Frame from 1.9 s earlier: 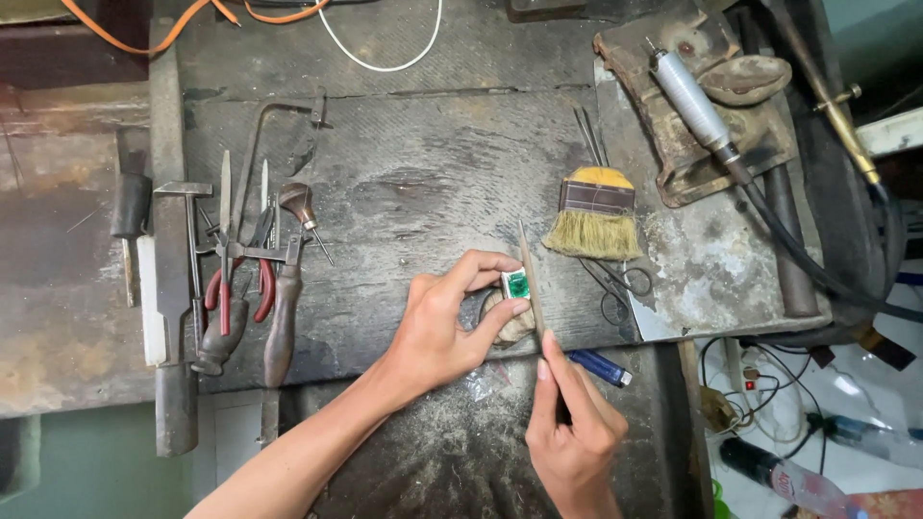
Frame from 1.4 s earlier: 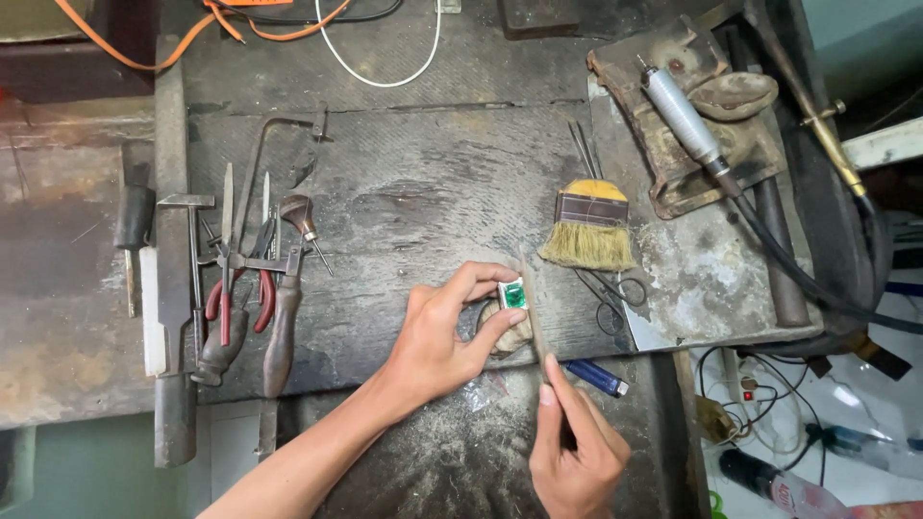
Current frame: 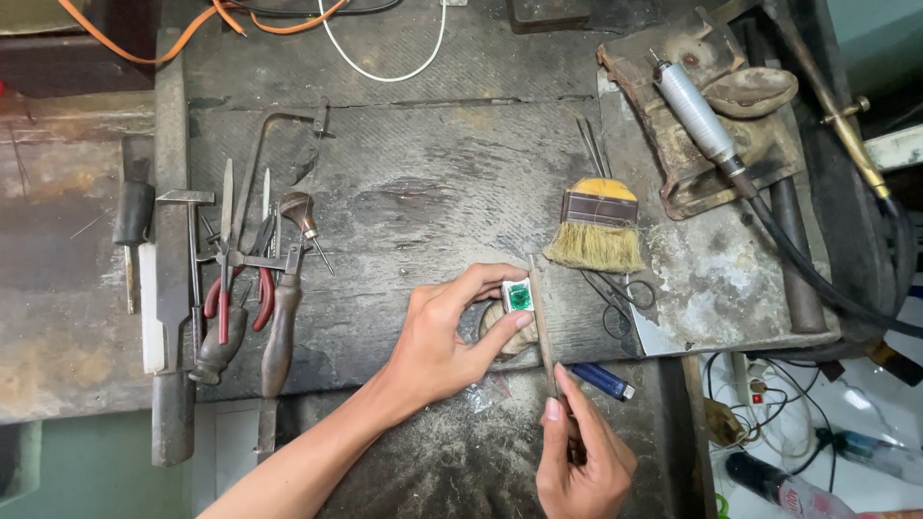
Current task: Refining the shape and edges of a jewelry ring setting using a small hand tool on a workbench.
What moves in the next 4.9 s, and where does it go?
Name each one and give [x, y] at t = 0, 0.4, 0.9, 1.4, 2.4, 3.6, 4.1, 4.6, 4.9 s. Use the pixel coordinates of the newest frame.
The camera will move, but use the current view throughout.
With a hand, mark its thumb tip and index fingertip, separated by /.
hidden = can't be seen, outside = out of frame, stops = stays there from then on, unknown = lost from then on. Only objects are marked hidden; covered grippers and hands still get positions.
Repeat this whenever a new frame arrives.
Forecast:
slim metal hand file: [547, 343] [544, 341] [541, 335] [540, 332] [537, 320] [538, 322] [540, 334] [536, 311] [543, 344]
right hand: [553, 404]/[561, 374] [549, 401]/[554, 372] [545, 398]/[554, 367] [545, 390]/[551, 364] [544, 384]/[551, 355] [547, 388]/[553, 359] [547, 396]/[554, 368] [543, 374]/[551, 345] [546, 404]/[556, 376]

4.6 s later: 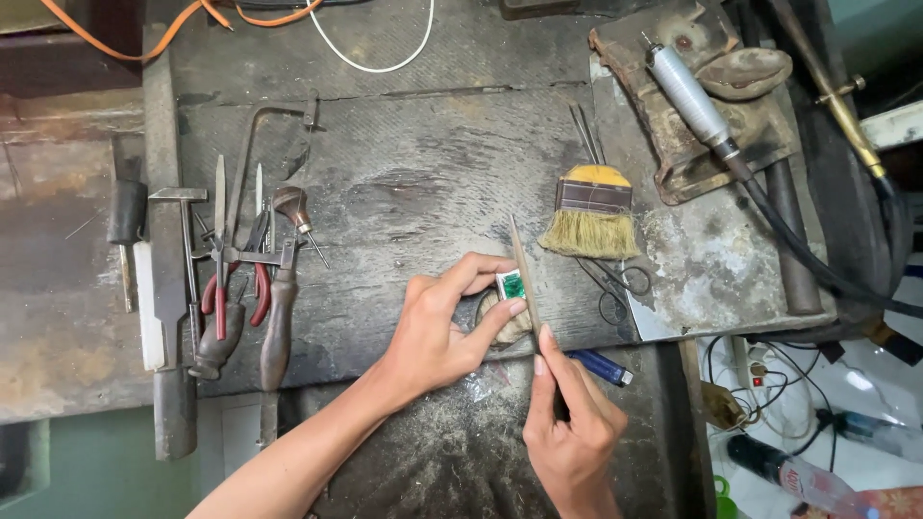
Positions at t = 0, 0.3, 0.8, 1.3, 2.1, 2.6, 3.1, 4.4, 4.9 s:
slim metal hand file: [532, 300] [540, 333] [529, 288] [537, 319] [539, 330] [528, 286] [534, 311] [540, 339] [530, 295]
right hand: [540, 361]/[547, 333] [544, 391]/[553, 364] [538, 346]/[540, 318] [544, 380]/[550, 353] [544, 388]/[554, 360] [536, 345]/[540, 318] [541, 369]/[546, 339] [543, 393]/[553, 366] [537, 356]/[544, 327]

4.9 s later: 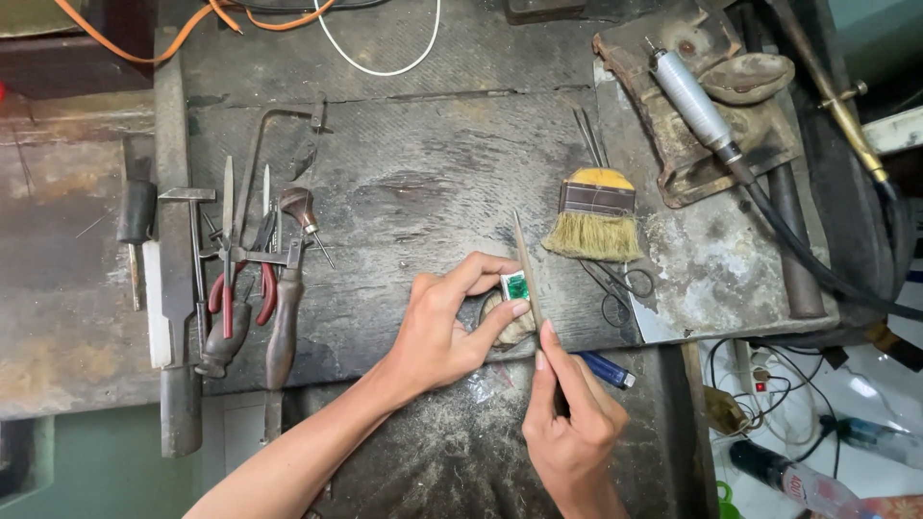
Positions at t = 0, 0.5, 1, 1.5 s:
slim metal hand file: [534, 296] [560, 275] [559, 320] [559, 320]
right hand: [541, 356]/[548, 327] [566, 334]/[570, 303] [588, 346]/[603, 315] [582, 224]/[622, 152]

